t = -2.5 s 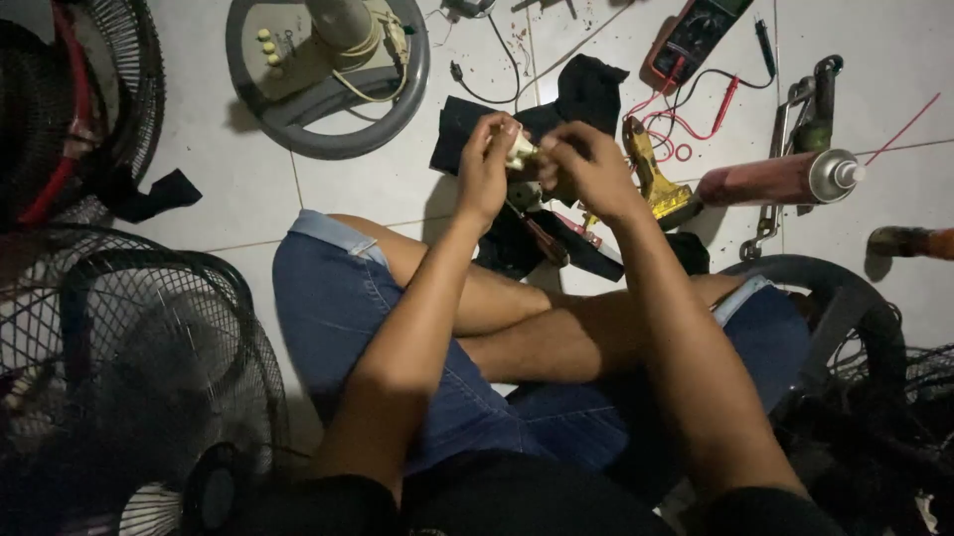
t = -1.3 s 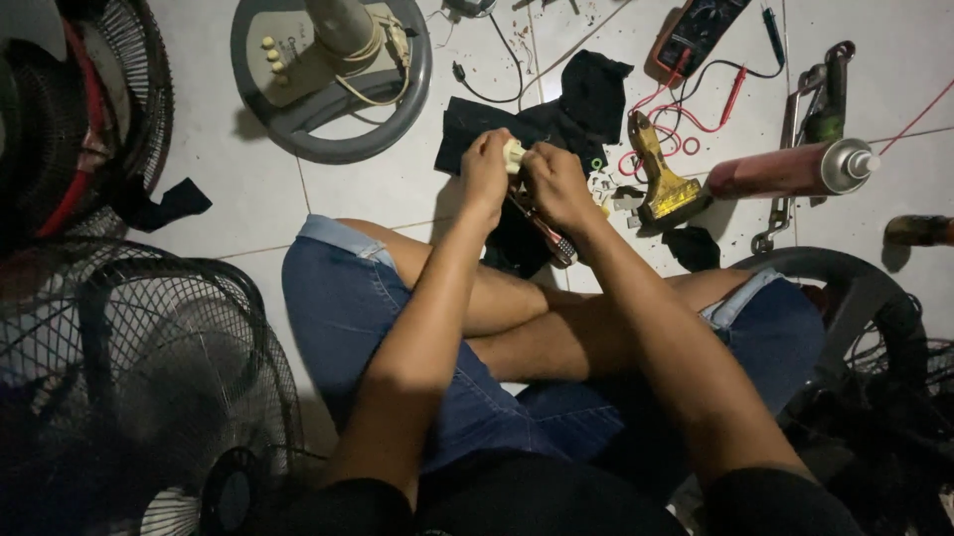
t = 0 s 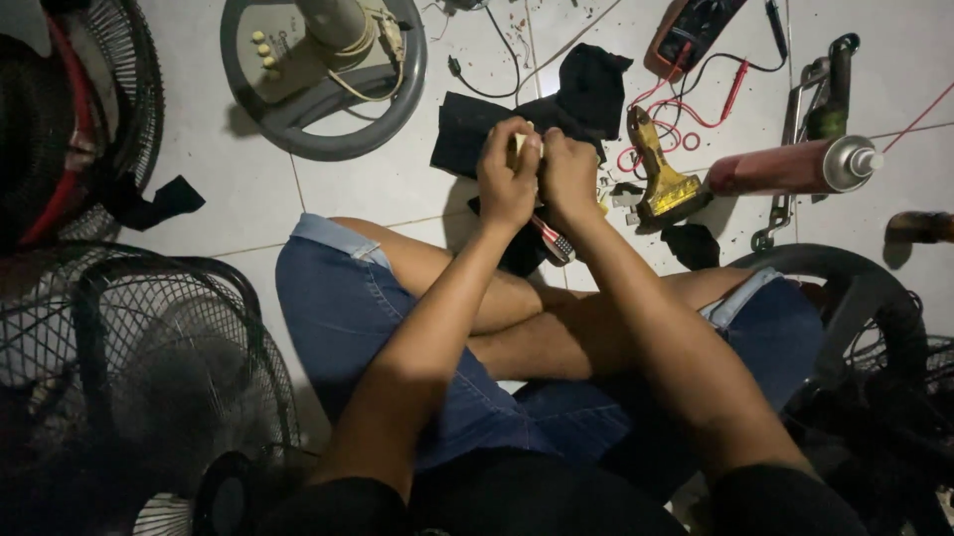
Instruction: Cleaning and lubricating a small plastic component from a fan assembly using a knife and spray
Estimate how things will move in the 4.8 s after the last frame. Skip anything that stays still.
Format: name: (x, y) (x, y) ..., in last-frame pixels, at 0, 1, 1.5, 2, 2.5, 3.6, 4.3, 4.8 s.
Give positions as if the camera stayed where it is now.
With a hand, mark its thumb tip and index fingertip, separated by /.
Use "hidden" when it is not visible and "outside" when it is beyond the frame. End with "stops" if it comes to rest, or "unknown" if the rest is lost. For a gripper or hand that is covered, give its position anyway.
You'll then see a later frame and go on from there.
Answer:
cream plastic gearbox housing: (520, 144) (494, 143) (502, 149) (499, 154) (497, 154) (523, 138) (535, 127) (530, 129)
small yellow gear with shaft: hidden hidden hidden hidden hidden (481, 147) (487, 145) (522, 156)
left hand: (537, 137)/(535, 132) (477, 114)/(490, 130) (488, 126)/(491, 118) (477, 128)/(505, 130) (479, 130)/(497, 144) (472, 136)/(472, 118) (470, 130)/(487, 111) (496, 139)/(527, 119)
right hand: (550, 131)/(537, 164) (562, 118)/(551, 152) (542, 137)/(541, 132) (530, 151)/(527, 140) (512, 188)/(511, 131) (519, 160)/(540, 107) (552, 139)/(551, 112) (537, 177)/(529, 142)

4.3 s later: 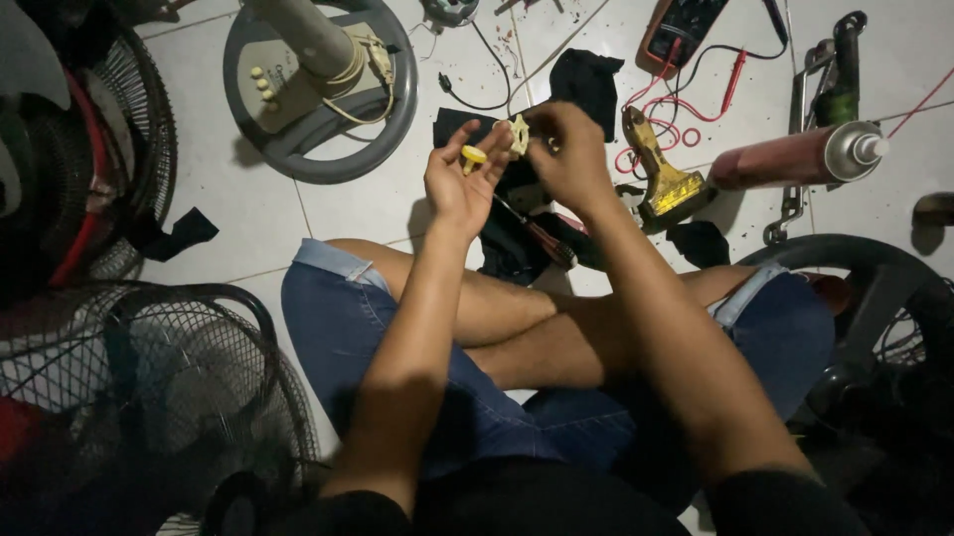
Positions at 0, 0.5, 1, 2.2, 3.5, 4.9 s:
small yellow gear with shaft: (473, 156) (502, 164) (475, 155) hidden hidden (516, 188)
black wiping rag: hidden hidden hidden (525, 195) (494, 180) (506, 165)
left hand: (454, 144)/(470, 124) (477, 150)/(507, 128) (466, 144)/(480, 133) (491, 166)/(503, 167) (475, 160)/(480, 132) (498, 173)/(513, 170)
right hand: (531, 145)/(526, 119) (515, 183)/(505, 151) (683, 117)/(709, 70) (555, 212)/(528, 200) (515, 208)/(518, 197) (528, 192)/(520, 170)

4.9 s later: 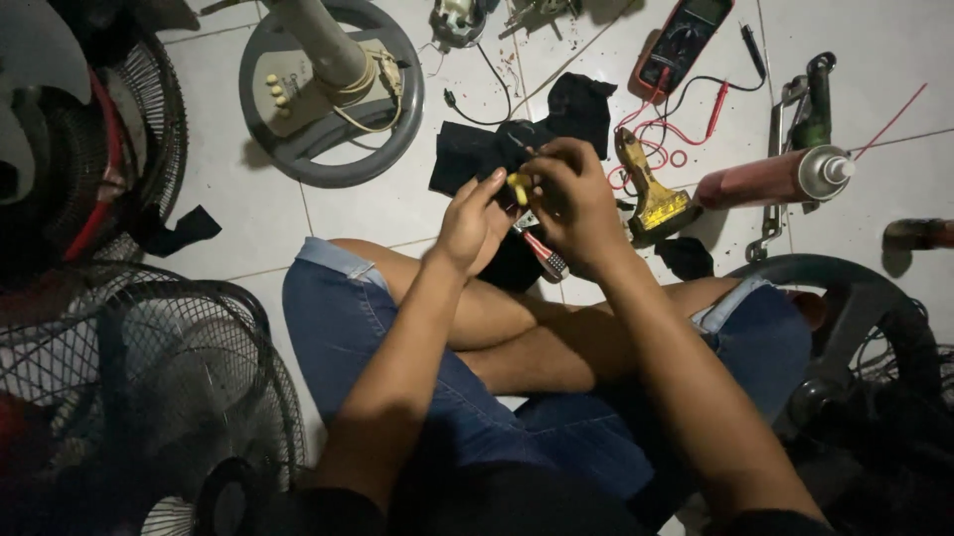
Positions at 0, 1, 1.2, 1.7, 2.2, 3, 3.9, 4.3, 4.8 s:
small yellow gear with shaft: (519, 186) (509, 181) (511, 180) (508, 175) (496, 166) (467, 150) (472, 154) stops
black wiping rag: (510, 164) (498, 177) (496, 177) (494, 173) (482, 163) (455, 150) (460, 154) stops
red spray can with straw: (772, 179) (772, 179) (772, 179) (771, 177) (760, 160) (538, 258) stops
left hand: (502, 171)/(516, 169) (465, 157)/(520, 143) (465, 156)/(520, 145) (450, 152)/(519, 142) (433, 142)/(506, 135) (406, 130)/(467, 111) (413, 133)/(473, 116) (414, 131)/(475, 115) (426, 134)/(480, 118)
right hand: (530, 190)/(523, 168) (535, 200)/(543, 146) (792, 105)/(808, 99) (785, 173)/(869, 141) (824, 161)/(916, 160) (512, 257)/(514, 208) (513, 252)/(512, 210) (518, 244)/(519, 203) (515, 251)/(516, 216)

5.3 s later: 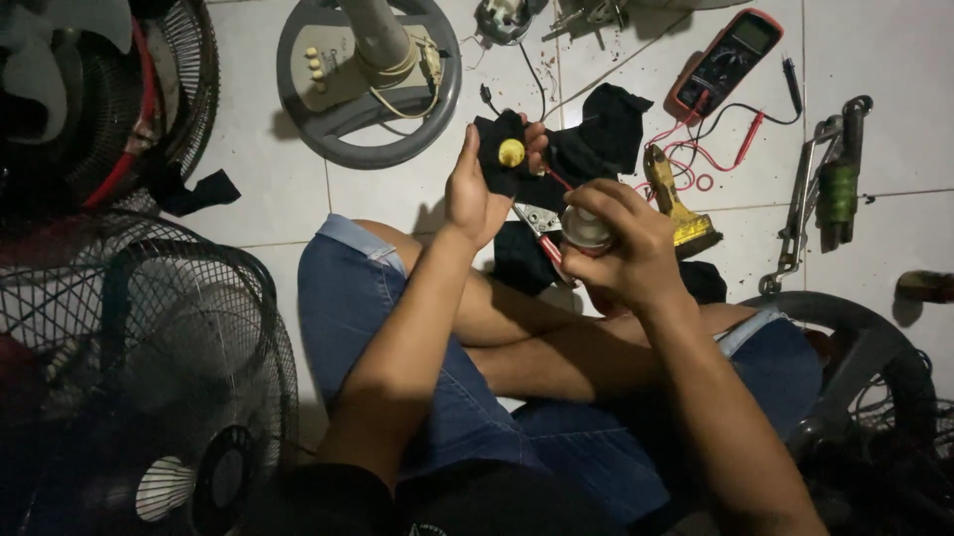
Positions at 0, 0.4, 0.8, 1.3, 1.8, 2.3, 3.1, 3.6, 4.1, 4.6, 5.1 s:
small yellow gear with shaft: (511, 152) (510, 153) (511, 151) (515, 156) (524, 165) (530, 167) (549, 177) (557, 180) (562, 176) (567, 172) (573, 168)
black wiping rag: (501, 152) (499, 152) (499, 151) (504, 154) (514, 163) (520, 164) (540, 165) (542, 168) (556, 164) stops
red spray can with straw: (593, 246) (584, 255) (587, 251) (806, 198) (786, 201) (777, 196) (796, 206) stops
left hand: (465, 124)/(520, 115) (464, 123)/(519, 115) (464, 123)/(519, 114) (475, 130)/(525, 121) (488, 156)/(537, 136) (496, 171)/(549, 148) (508, 212)/(531, 185) (497, 200)/(529, 169) (548, 187)/(555, 187) (551, 178)/(548, 196) (546, 205)/(556, 177)
right hand: (558, 236)/(570, 200) (551, 249)/(561, 211) (551, 251)/(561, 204) (827, 160)/(953, 117) (810, 166)/(909, 160) (816, 161)/(918, 202) (564, 193)/(557, 184) (565, 187)/(563, 180) (569, 186)/(561, 175) (565, 189)/(562, 179) (583, 174)/(583, 169)

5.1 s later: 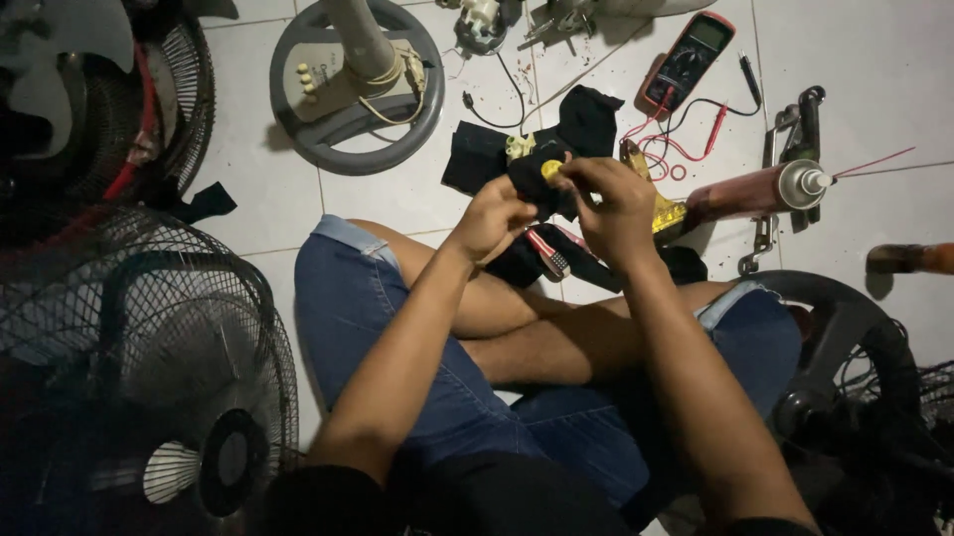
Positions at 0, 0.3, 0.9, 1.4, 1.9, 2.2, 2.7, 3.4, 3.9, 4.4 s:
small yellow gear with shaft: (552, 171) (547, 180) (534, 180) (534, 194) (537, 179) (545, 186) (554, 180) hidden hidden hidden
left hand: (531, 211)/(538, 184) (534, 208)/(549, 195) (532, 176)/(540, 201) (534, 171)/(532, 181) (526, 185)/(533, 177) (513, 173)/(524, 158) (552, 211)/(552, 196) (528, 177)/(535, 202) (537, 174)/(536, 200) (535, 176)/(530, 207)
right hand: (561, 176)/(561, 171) (548, 184)/(553, 181) (559, 180)/(563, 140) (558, 177)/(557, 171) (528, 208)/(528, 190) (551, 191)/(550, 178) (560, 186)/(563, 176) (533, 199)/(538, 185) stops

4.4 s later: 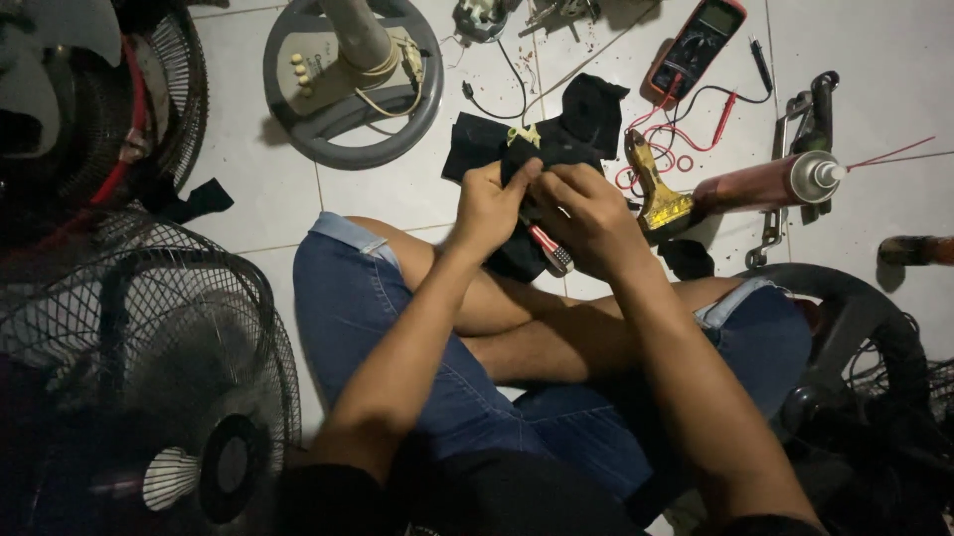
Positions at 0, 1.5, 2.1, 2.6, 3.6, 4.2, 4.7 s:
small yellow gear with shaft: hidden hidden (551, 178) (553, 164) (683, 329) (722, 429) (719, 486)
black wiping rag: (531, 158) (540, 161) (530, 149) (519, 151) (630, 286) (691, 424) (682, 491)
left hand: (533, 167)/(529, 199) (528, 187)/(543, 189) (529, 191)/(536, 193) (524, 186)/(531, 172) (626, 323)/(652, 323) (700, 468)/(697, 463) (706, 534)/(686, 533)
right hand: (531, 198)/(533, 182) (547, 199)/(540, 183) (567, 171)/(565, 160) (549, 181)/(563, 172) (663, 357)/(710, 328) (706, 457)/(770, 436) (687, 505)/(751, 504)

